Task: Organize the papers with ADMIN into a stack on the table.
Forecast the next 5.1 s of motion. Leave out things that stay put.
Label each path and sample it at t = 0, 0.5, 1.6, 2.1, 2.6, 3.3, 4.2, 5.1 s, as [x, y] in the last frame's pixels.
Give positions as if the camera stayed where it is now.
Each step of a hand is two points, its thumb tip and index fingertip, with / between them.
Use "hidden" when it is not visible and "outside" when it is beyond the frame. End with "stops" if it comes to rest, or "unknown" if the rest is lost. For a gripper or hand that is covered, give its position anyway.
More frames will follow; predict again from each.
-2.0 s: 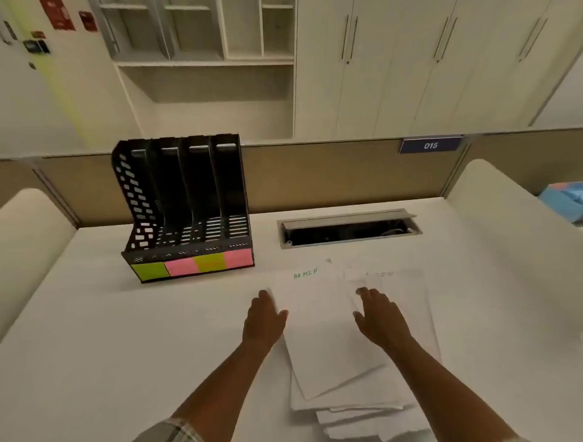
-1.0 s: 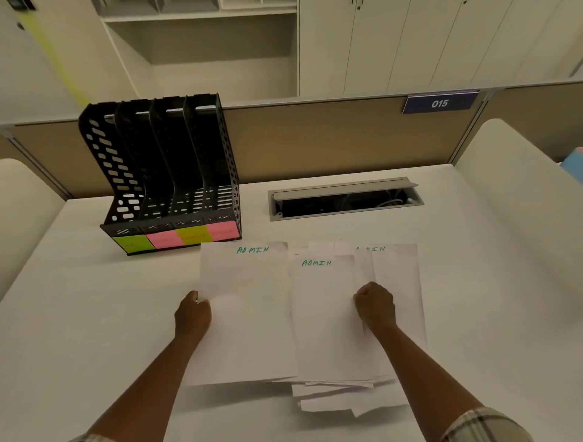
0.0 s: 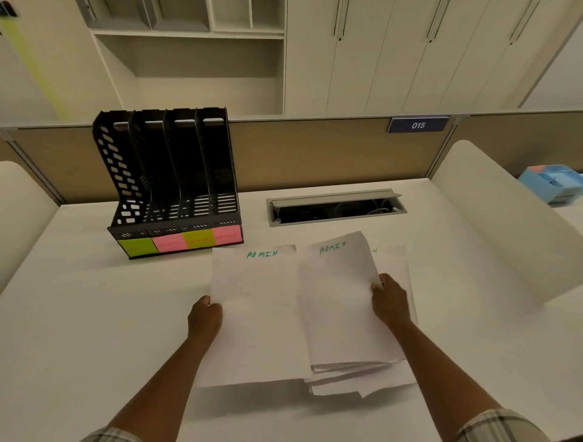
white papers marked ADMIN: [256, 313] [274, 325] [267, 311] [267, 313] [278, 311] [267, 312] [257, 306] [285, 303]
left hand: [216, 308]/[223, 309] [238, 307]/[240, 313] [231, 289]/[225, 294] [231, 295]/[227, 292] [247, 302]/[242, 291] [234, 303]/[229, 289] [221, 302]/[217, 291] [252, 295]/[246, 288]
right hand: [377, 287]/[373, 287] [321, 305]/[311, 305] [400, 285]/[396, 280] [348, 282]/[345, 279] [340, 294]/[343, 290] [384, 289]/[380, 290] [410, 274]/[407, 275] [339, 290]/[334, 288]

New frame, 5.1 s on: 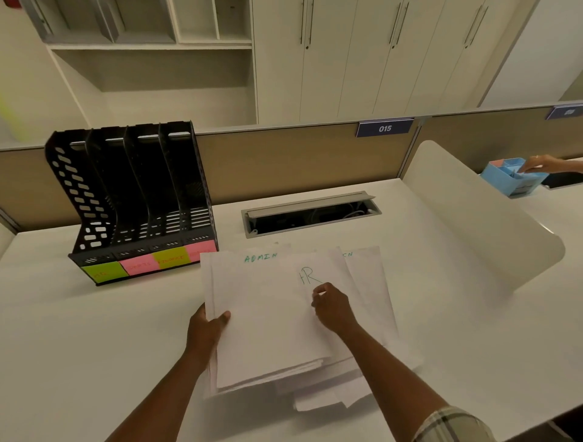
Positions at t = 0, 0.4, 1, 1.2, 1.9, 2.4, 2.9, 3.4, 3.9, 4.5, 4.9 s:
white papers marked ADMIN: [264, 317] [256, 314] [255, 313] [250, 313] [241, 324] [239, 321] [171, 301] [165, 276] [144, 287] [117, 345] [114, 343]
left hand: [230, 312]/[223, 306] [226, 307]/[219, 299] [220, 307]/[214, 299] [211, 312]/[206, 302] [200, 315]/[195, 304] [186, 303]/[190, 303] [138, 319]/[127, 310] [124, 299]/[125, 307] [111, 311]/[111, 307] [51, 359]/[54, 350] [51, 349]/[46, 342]
right hand: [318, 298]/[314, 296] [380, 291]/[390, 295] [389, 231]/[389, 231] [380, 219]/[381, 220] [326, 225]/[329, 226] [259, 293]/[263, 291] [196, 294]/[194, 288] [173, 284]/[175, 291] [167, 292]/[172, 295] [155, 323]/[153, 327] [163, 309]/[164, 308]

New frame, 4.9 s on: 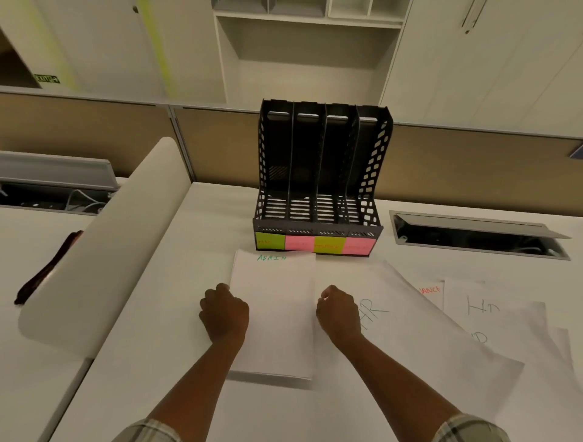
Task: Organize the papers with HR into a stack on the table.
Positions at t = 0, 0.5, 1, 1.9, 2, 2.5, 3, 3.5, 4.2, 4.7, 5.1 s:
white papers marked HR: [419, 346] [398, 339] [392, 319] [426, 327] [417, 330] [390, 335] [396, 336] [403, 337] [446, 331] [428, 320] [438, 322]
white sheet marked SPORTS: hidden hidden [432, 408] [394, 358] [387, 363] hidden hidden hidden hidden hidden hidden
left hand: [233, 303]/[228, 294] [361, 341]/[349, 336] [373, 325]/[364, 325] [393, 312]/[375, 313] [410, 314]/[390, 328] [380, 332]/[365, 317] [392, 333]/[377, 316] [393, 335]/[378, 316] [403, 315]/[394, 313] [395, 326]/[391, 317] [415, 325]/[402, 323]
right hand: [328, 299]/[325, 297] [429, 323]/[444, 308] [459, 314]/[453, 310] [504, 353]/[495, 345] [493, 354]/[484, 346] [536, 368]/[561, 359] [577, 348]/[577, 347] outside outside [549, 327]/[540, 320] [551, 329]/[537, 318]

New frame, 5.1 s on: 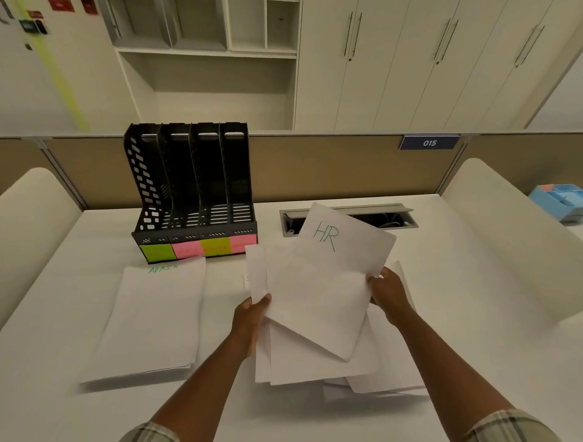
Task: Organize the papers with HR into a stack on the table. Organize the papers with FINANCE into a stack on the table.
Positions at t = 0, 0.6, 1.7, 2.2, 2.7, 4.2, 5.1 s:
white papers marked HR: [319, 296] [327, 309] [308, 309] [306, 314] [320, 311] [280, 317] [234, 301]
left hand: [272, 296]/[269, 298] [262, 302]/[265, 304] [263, 306]/[255, 294] [262, 306]/[259, 298] [280, 303]/[271, 297] [240, 309]/[237, 302] [205, 319]/[203, 312]
right hand: [370, 276]/[364, 270] [375, 283]/[376, 284] [406, 295]/[403, 294] [420, 247]/[417, 247] [349, 281]/[348, 279] [374, 291]/[377, 289] [277, 302]/[277, 294]

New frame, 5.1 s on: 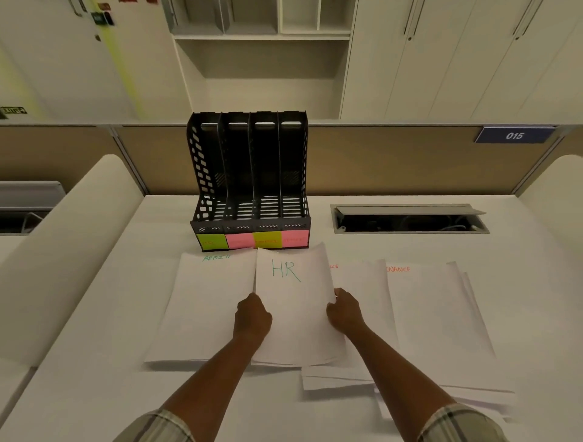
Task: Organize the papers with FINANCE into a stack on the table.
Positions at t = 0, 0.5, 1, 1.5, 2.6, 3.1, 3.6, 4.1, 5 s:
white papers marked HR: [296, 305] [279, 303] stops
white papers marked FINANCE: [363, 314] [363, 314] [382, 317] [424, 303] [392, 322] [350, 323] [333, 319] [331, 318] [383, 316]
white sheet marked SPORTS: hidden hidden hidden [411, 339] [355, 335] [318, 317] stops
left hand: [259, 314]/[256, 307] [341, 317]/[342, 299] [374, 318]/[368, 301] [367, 306]/[354, 300] [327, 324]/[315, 295] [319, 303]/[301, 313] [305, 303]/[289, 298] [301, 300]/[286, 293] [319, 297]/[311, 288]
right hand: [332, 305]/[330, 296] [412, 312]/[414, 299] [407, 315]/[411, 308] [463, 311]/[457, 304] [429, 328]/[422, 323] [388, 320]/[381, 315] [465, 319]/[487, 316] [514, 325]/[509, 323] [437, 307]/[436, 307]

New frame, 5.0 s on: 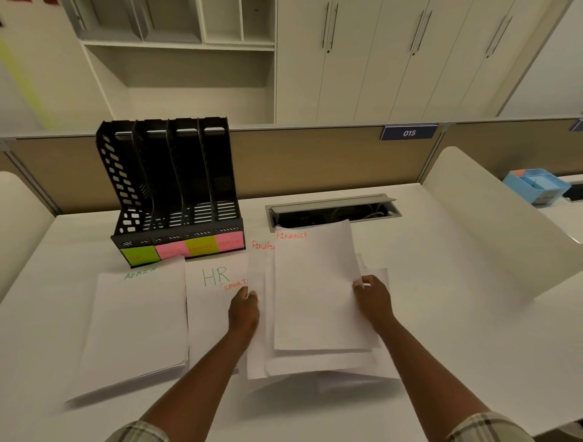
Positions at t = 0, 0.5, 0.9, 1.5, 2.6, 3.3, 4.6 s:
white papers marked FINANCE: [314, 299] [284, 303] [268, 307] [268, 314] [274, 323] [266, 316] [256, 247]
left hand: [252, 291]/[246, 285] [251, 299]/[243, 290] [235, 305]/[230, 295] [232, 308]/[229, 299] [241, 318]/[233, 309] [233, 313]/[229, 304] [224, 269]/[211, 255]
right hand: [357, 282]/[358, 283] [335, 295]/[341, 291] [390, 298]/[394, 299] [387, 256]/[384, 255] [370, 304]/[382, 298] [423, 273]/[419, 273] [274, 257]/[276, 256]

